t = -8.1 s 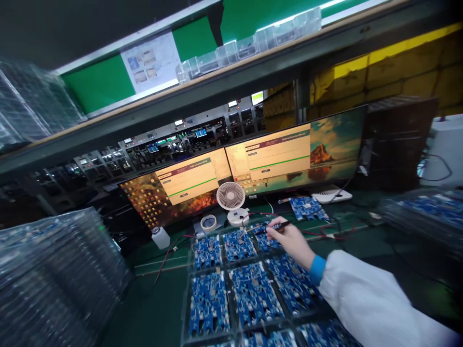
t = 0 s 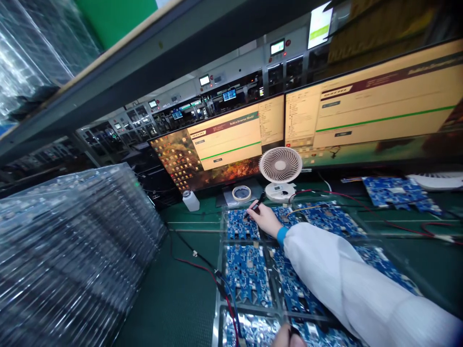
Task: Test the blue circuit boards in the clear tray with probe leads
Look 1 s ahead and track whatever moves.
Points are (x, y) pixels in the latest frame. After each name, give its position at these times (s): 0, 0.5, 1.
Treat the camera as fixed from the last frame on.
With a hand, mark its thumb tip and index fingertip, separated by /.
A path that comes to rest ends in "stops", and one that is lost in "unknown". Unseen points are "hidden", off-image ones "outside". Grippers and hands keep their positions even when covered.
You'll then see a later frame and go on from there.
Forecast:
black marker pen: (254, 207) (255, 207) (269, 223)
right hand: (246, 209)/(246, 207) (245, 210)/(246, 208) (256, 223)/(259, 225)

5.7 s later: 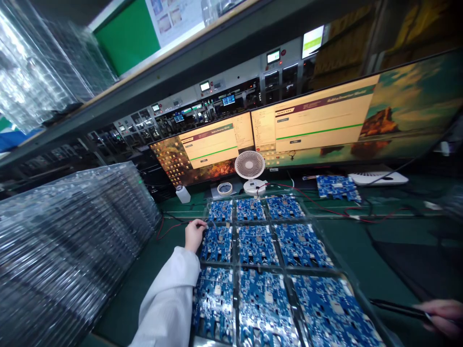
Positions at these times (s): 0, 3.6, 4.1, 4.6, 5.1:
red and black test lead: (177, 223) (197, 217) stops
test lead with orange wire: (282, 193) (282, 188) (284, 188) (297, 192) (332, 216)
left hand: (204, 226)/(205, 226) (256, 195)/(259, 195) (259, 195)/(262, 192) (270, 198)/(274, 201) (284, 223)/(287, 224)

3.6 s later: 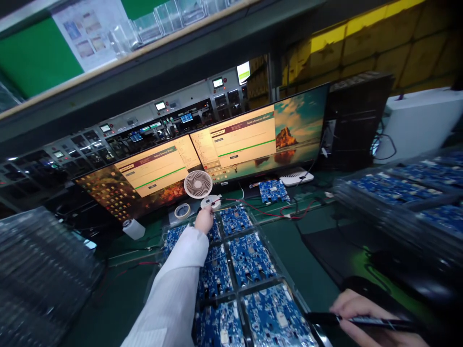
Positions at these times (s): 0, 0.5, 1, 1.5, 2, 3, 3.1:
black marker pen: hidden hidden (367, 328) (368, 325) (335, 233) (353, 227) (338, 228)
black pen cap: hidden hidden (321, 323) (323, 324) (318, 207) (310, 203) (302, 205)
test lead with orange wire: (230, 202) (232, 202) (236, 208) (258, 230) (283, 252) (305, 230) (302, 231)
left hand: (211, 213)/(213, 212) (213, 213)/(217, 209) (217, 217)/(223, 218) (226, 244)/(230, 244) (248, 284)/(252, 287) (221, 209)/(219, 202) (238, 220)/(238, 213)

